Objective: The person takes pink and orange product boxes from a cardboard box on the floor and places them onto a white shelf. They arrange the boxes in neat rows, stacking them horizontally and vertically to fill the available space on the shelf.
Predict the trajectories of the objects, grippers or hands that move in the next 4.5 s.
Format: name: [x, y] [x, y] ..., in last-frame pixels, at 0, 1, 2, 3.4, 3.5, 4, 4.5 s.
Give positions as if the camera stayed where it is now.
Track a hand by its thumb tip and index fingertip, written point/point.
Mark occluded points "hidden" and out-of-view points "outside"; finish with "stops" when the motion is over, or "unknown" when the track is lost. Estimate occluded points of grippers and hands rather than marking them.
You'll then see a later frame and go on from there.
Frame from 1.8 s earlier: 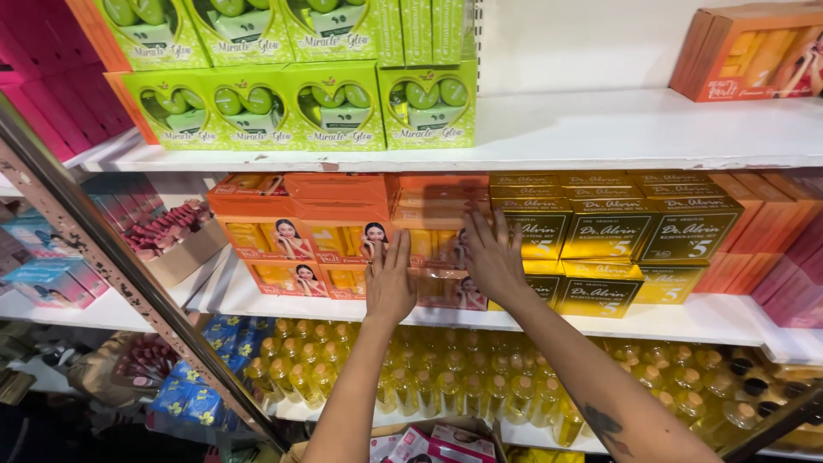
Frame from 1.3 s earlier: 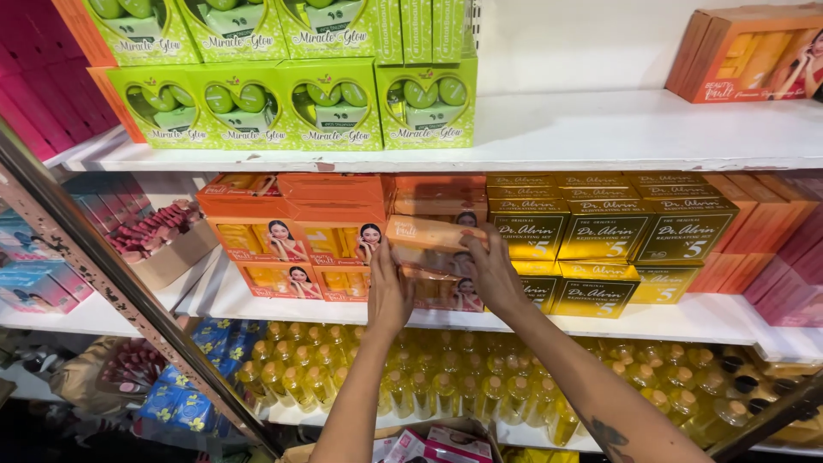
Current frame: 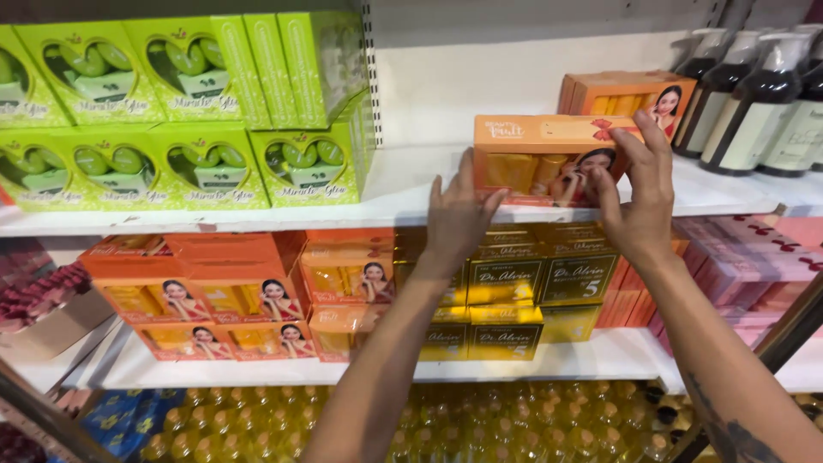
orange Beauty Vault box: [550, 161] [654, 124] [654, 118] [551, 150] stops
orange Beauty Vault box: [345, 332] [345, 332] [345, 332] [351, 345] [350, 344] [352, 360] [387, 293]
left hand: [508, 194]/[465, 148] [611, 171]/[563, 133] [612, 172]/[580, 123] [334, 378]/[321, 337] [332, 385]/[321, 340] [333, 376]/[303, 342] [358, 311]/[321, 270]
right hand: [597, 169]/[615, 131] [672, 146]/[719, 87] [633, 158]/[653, 147] [387, 365]/[378, 329] [396, 368]/[378, 337] [395, 379]/[379, 362] [450, 315]/[425, 303]

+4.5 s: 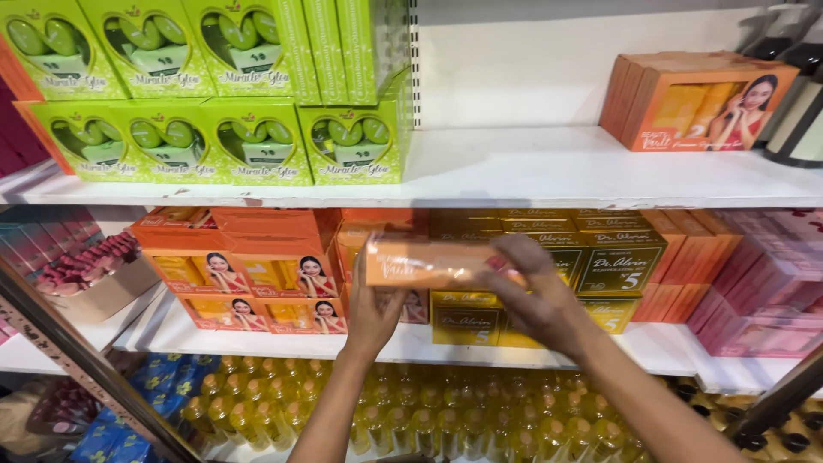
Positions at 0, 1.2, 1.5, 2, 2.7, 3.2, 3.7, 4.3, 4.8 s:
orange Beauty Vault box: [437, 264] [706, 110] [705, 108] [711, 109] [702, 116] stops
orange Beauty Vault box: [392, 250] [392, 250] [392, 250] [392, 250] [392, 250] [392, 250] [379, 273] [385, 330] [396, 339]
left hand: [408, 280]/[375, 239] [670, 132]/[622, 100] [668, 132]/[622, 98] [654, 144]/[625, 95] [533, 242]/[534, 198] [371, 299]/[354, 260] [370, 321]/[344, 280] [373, 344]/[363, 316] [370, 356]/[361, 324]
right hand: [502, 286]/[482, 272] [755, 106]/[769, 61] [749, 118]/[791, 64] [734, 133]/[771, 105] [704, 192]/[708, 172] [414, 264]/[417, 230] [427, 278]/[416, 248] [431, 340]/[413, 305] [405, 302]/[416, 266]

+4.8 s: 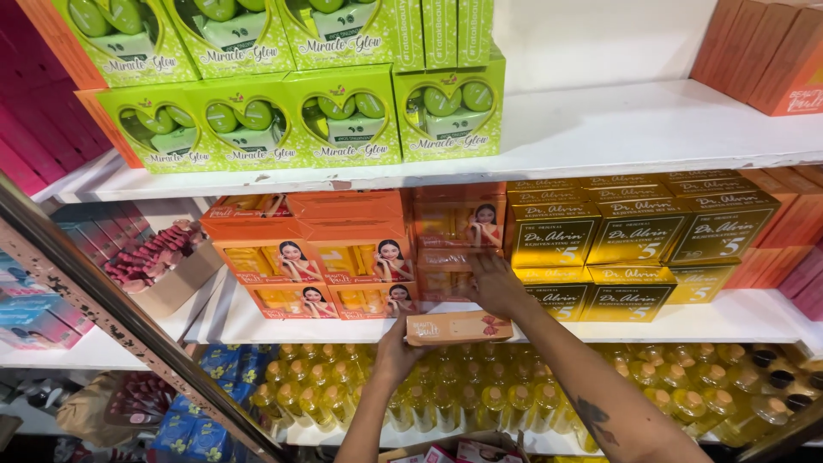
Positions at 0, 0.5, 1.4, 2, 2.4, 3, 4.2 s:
orange Beauty Vault box: [458, 328] [461, 327] [460, 332] [472, 340] [504, 330] outside outside
orange Beauty Vault box: [453, 273] [455, 280] [467, 295] [474, 308] [500, 291] outside outside
left hand: [427, 345]/[415, 312] [435, 348]/[417, 310] [448, 353]/[422, 306] [455, 355]/[425, 313] [471, 354]/[432, 304] [758, 161]/[701, 77] outside/[736, 43]
right hand: [460, 287]/[468, 250] [473, 291]/[467, 262] [491, 315]/[510, 287] [510, 329]/[526, 310] [551, 326]/[569, 285] outside outside

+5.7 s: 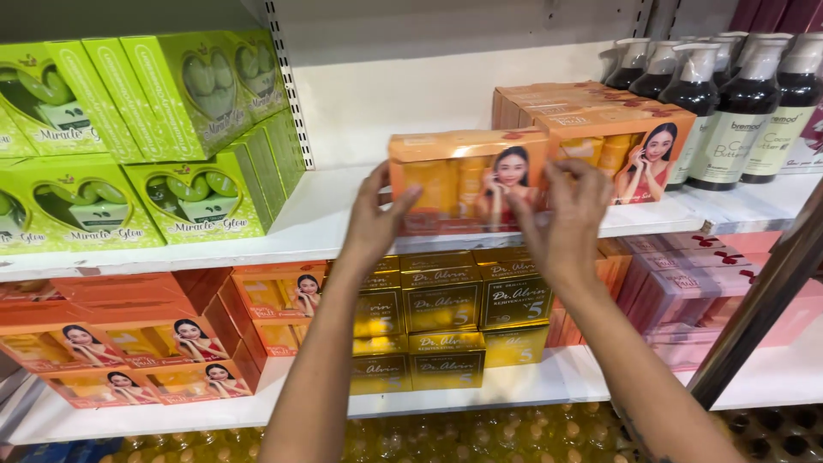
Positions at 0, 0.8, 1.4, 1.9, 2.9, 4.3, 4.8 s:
orange Beauty Vault box: [468, 183] [431, 132] [444, 134] [411, 140] stops
orange Beauty Vault box: [280, 291] [280, 291] [280, 291] [280, 291] [280, 291] [266, 306] [278, 303]
left hand: [418, 188]/[392, 158] [416, 155]/[385, 135] [433, 178]/[424, 138] [425, 191]/[425, 163] [247, 399]/[236, 349] [273, 346]/[262, 313] [199, 354]/[265, 330]
right hand: [517, 195]/[547, 162] [453, 181]/[452, 128] [454, 183]/[455, 134] [452, 199]/[460, 179] [315, 307]/[317, 266] [317, 253]/[318, 236] [351, 336]/[322, 321]

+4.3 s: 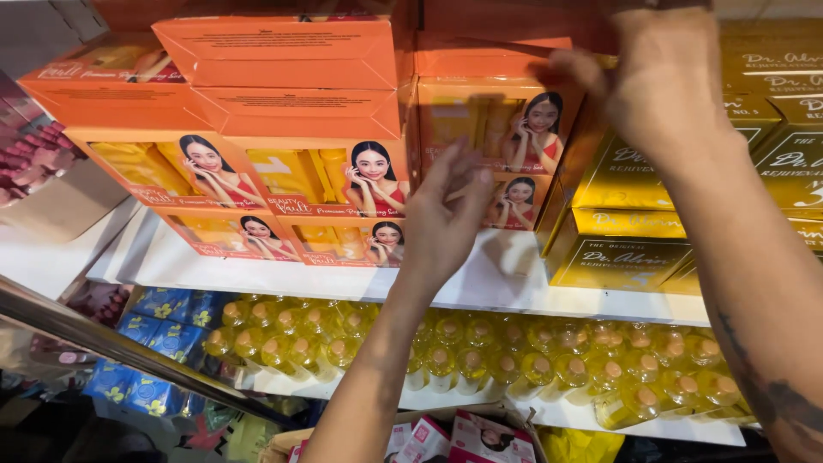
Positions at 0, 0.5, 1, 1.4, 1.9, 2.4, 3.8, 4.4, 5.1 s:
orange Beauty Vault box: [495, 122] [555, 104] [485, 253] [503, 244] [506, 253] [528, 322] outside outside outside
orange Beauty Vault box: hidden hidden [494, 129] [487, 128] [561, 121] [575, 254] outside outside outside
left hand: [488, 179]/[462, 140] [433, 168]/[492, 155] [410, 274]/[427, 266] [427, 250]/[437, 238] [419, 250]/[452, 246] [452, 272]/[496, 275] outside outside outside
right hand: [585, 44]/[600, 11] [625, 172]/[618, 137] [506, 142]/[504, 33] [517, 103]/[511, 31] [596, 196]/[594, 130] [623, 341]/[611, 284] outside outside outside

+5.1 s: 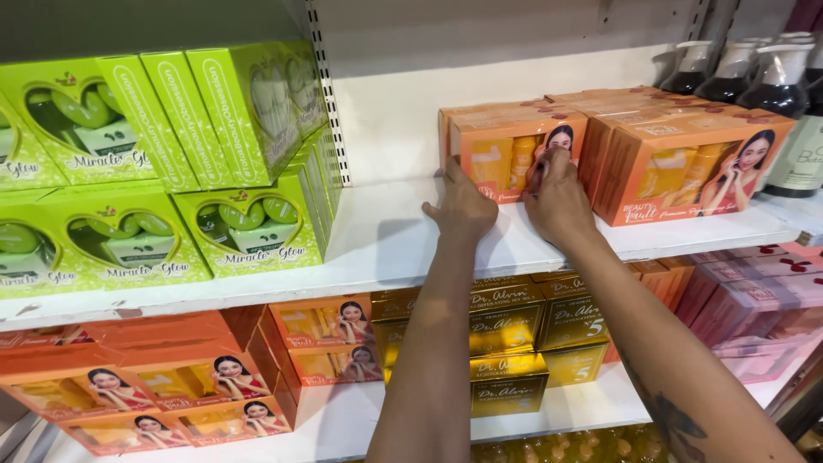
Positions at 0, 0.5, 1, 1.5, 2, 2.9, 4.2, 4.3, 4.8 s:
orange Beauty Vault box: [321, 322] [321, 322] [321, 322] [321, 322] [329, 313] outside outside outside outside
orange Beauty Vault box: [334, 364] [334, 364] [334, 364] [334, 364] [334, 364] [334, 364] [304, 422] [301, 409] [484, 349]
left hand: [483, 202]/[445, 158] [492, 197]/[441, 148] [486, 192]/[465, 136] [319, 409]/[300, 367] outside/[288, 441] outside outside outside [306, 413]/[329, 411]
right hand: [525, 194]/[554, 147] [526, 200]/[541, 174] [535, 158]/[547, 177] [346, 358]/[344, 334] [358, 323]/[372, 288] outside/[342, 410] [351, 443]/[337, 401] [362, 449]/[348, 390] [519, 313]/[497, 235]

